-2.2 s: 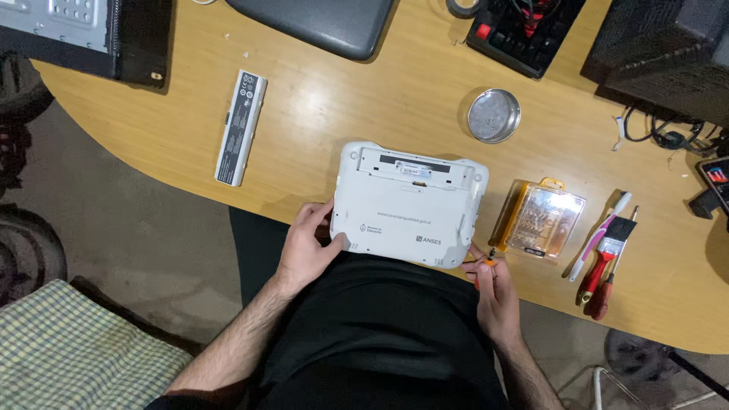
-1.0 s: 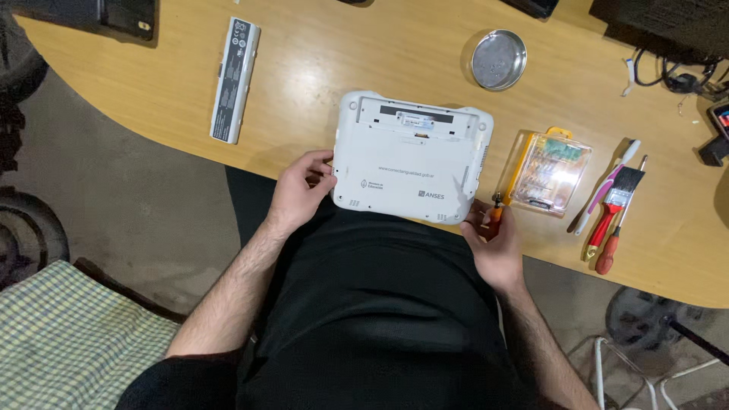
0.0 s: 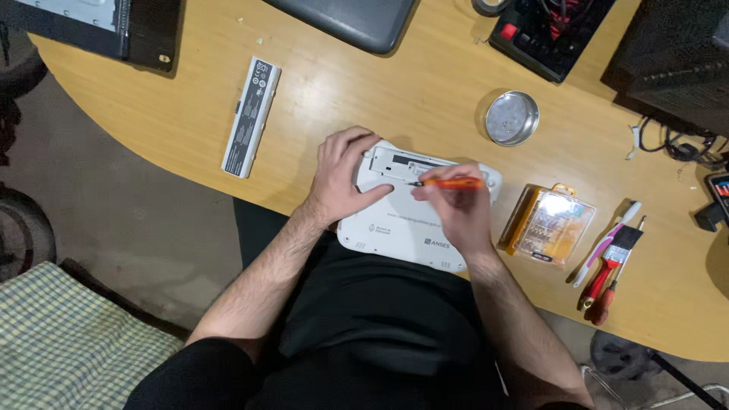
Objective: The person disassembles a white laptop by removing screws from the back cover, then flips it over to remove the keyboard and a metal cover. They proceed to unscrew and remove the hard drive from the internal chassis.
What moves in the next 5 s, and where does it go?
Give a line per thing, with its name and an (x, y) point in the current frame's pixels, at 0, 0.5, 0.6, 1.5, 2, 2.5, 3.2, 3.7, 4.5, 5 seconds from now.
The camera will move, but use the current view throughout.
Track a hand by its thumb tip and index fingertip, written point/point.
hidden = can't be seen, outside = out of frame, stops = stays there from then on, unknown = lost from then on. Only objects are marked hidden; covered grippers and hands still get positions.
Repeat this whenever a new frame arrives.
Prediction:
orange-handled precision screwdriver: (449, 183) (422, 178) (423, 179) (416, 187) (416, 187) (415, 186) (490, 205) (499, 205) (495, 206) (476, 203)
left hand: (392, 186)/(378, 138) (393, 185)/(384, 136) (393, 185)/(385, 136) (398, 185)/(391, 134) (405, 192)/(399, 142) (402, 191)/(398, 144) (434, 195)/(429, 148) (462, 201)/(463, 157) (461, 203)/(462, 162) (412, 187)/(402, 126)
right hand: (424, 185)/(442, 182) (403, 177)/(417, 173) (404, 177)/(415, 173) (401, 182)/(410, 181) (401, 182)/(408, 182) (401, 182)/(407, 180) (471, 197)/(487, 202) (479, 197)/(495, 201) (480, 196)/(484, 199) (456, 196)/(468, 199)

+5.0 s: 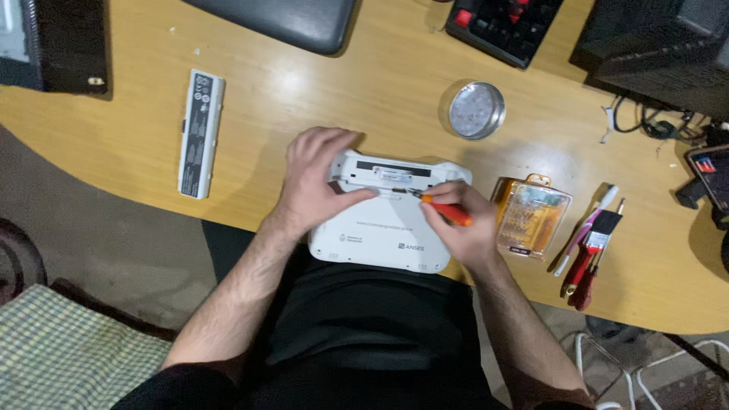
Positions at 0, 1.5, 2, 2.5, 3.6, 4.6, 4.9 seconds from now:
orange-handled precision screwdriver: (443, 208) (366, 191) (454, 200) (466, 205) (477, 263) (486, 234) (485, 228)
left hand: (376, 196)/(357, 134) (366, 201)/(349, 144) (396, 205)/(387, 157) (407, 201)/(405, 162) (389, 211)/(377, 170) (385, 198)/(377, 161) (395, 199)/(379, 163)
right hand: (423, 202)/(434, 204) (368, 191)/(371, 188) (438, 191)/(452, 190) (447, 197)/(459, 201) (461, 233)/(462, 234) (469, 244)/(462, 228) (469, 241)/(463, 222)

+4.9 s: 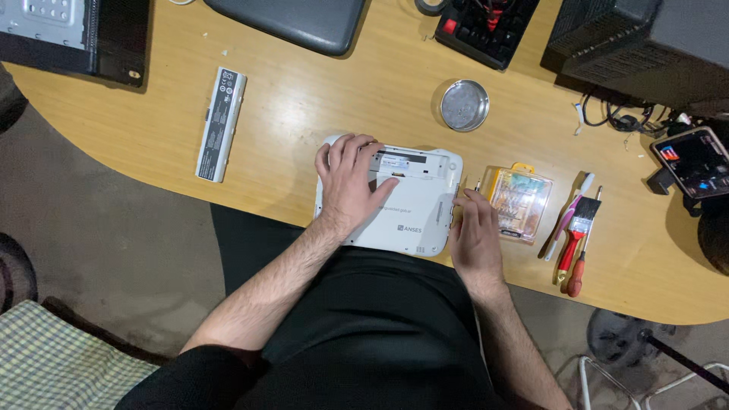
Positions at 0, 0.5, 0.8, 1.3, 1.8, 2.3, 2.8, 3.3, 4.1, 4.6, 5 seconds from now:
white laptop: (388, 196) (388, 196) (388, 196) (387, 197) (353, 211) (421, 226) (408, 228) (419, 226) (386, 204) (382, 201) (382, 170)
orange-handled precision screwdriver: (475, 194) (472, 190) (461, 203) stops
left hand: (394, 182)/(380, 147) (383, 174)/(376, 143) (327, 204)/(309, 179) (331, 192)/(320, 182) (343, 273)/(318, 211) (392, 279)/(408, 213) (370, 264)/(386, 206) (381, 261)/(392, 220) (307, 208)/(314, 172) (318, 174)/(331, 149) (305, 101)/(313, 135)
right hand: (462, 225)/(456, 204) (456, 221)/(456, 192) (448, 214)/(456, 192) (433, 209)/(458, 189) (401, 208)/(395, 183) (454, 270)/(460, 197) (409, 292)/(434, 185) (412, 281)/(453, 185) (455, 253)/(452, 197) (448, 244)/(444, 222) (429, 252)/(425, 195)

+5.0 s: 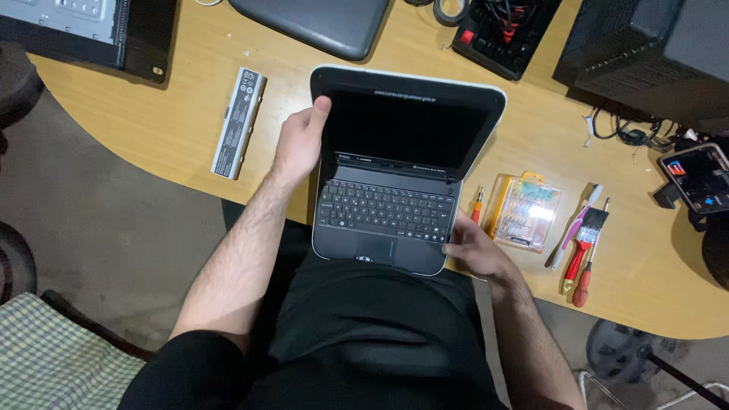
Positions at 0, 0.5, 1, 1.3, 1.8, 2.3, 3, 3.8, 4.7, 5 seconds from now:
white laptop: (395, 171) (392, 169) (390, 159) (385, 140) stops
black laptop keyboard: (385, 211) (382, 211) (382, 204) (379, 185) (382, 185) (383, 185) (380, 184) (378, 187) (374, 214) (375, 214)
left hand: (324, 99)/(329, 134) (321, 106)/(331, 116) (319, 140)/(322, 121) (314, 118)/(317, 100) (329, 163)/(323, 143) (337, 215)/(328, 158) (314, 187)/(315, 172) (310, 184)/(313, 174) (310, 212)/(313, 194) (317, 208)/(319, 194)
right hand: (438, 254)/(435, 197) (438, 251)/(437, 198) (442, 237)/(449, 191) (438, 220)/(445, 182) (442, 219)/(446, 185) (428, 222)/(434, 164) (439, 195)/(450, 167) (440, 193)/(445, 183) (432, 223)/(435, 200) (430, 224)/(438, 208)

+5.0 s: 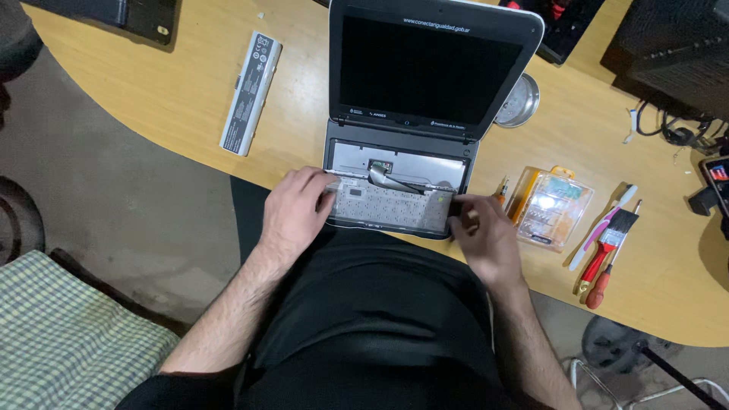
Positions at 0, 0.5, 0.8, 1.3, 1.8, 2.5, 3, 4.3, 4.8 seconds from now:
orange-handled precision screwdriver: (501, 194) (501, 194) (502, 204) (490, 178) (425, 133) (417, 136) (410, 133) (394, 137) (396, 137)
left hand: (331, 195)/(334, 181) (388, 210)/(380, 169) (371, 233)/(379, 175) (379, 227)/(379, 177) (379, 221)/(382, 176) (381, 216)/(383, 178) stops
right hand: (449, 219)/(458, 203) (484, 228)/(502, 212) (487, 228)/(505, 212) (504, 174)/(499, 175) (411, 157)/(422, 134) (407, 157)/(424, 137) (397, 156)/(411, 138) (384, 154)/(395, 132) (383, 154)/(393, 130)

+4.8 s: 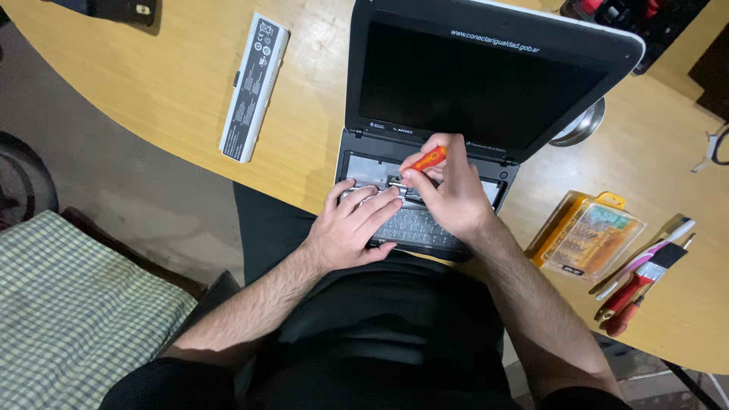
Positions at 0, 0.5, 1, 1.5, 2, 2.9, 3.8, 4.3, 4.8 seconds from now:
orange-handled precision screwdriver: (425, 162) (492, 177) (527, 205) stops
black laptop keyboard: (408, 222) (409, 222) (418, 225) (412, 222) (410, 240) (437, 261) (394, 223) (366, 216) (323, 201)
laptop battery pack: (254, 88) (254, 88) (254, 88) (254, 88) (254, 88) (254, 88) (254, 88) (249, 87) (153, 53)
left hand: (398, 240)/(401, 202) (398, 240)/(403, 205) (402, 258)/(401, 221) (357, 230)/(334, 194) (350, 235)/(330, 204) (403, 312)/(383, 271) (367, 254)/(355, 233) (246, 149)/(224, 131) (172, 118)/(141, 97)
right hand: (406, 173)/(421, 147) (468, 188)/(496, 150) (514, 215)/(536, 182) (468, 250)/(491, 232) (466, 273)/(484, 253) (484, 312)/(501, 285) (456, 260)/(459, 245) (428, 225)/(416, 215) (371, 206)/(372, 198)

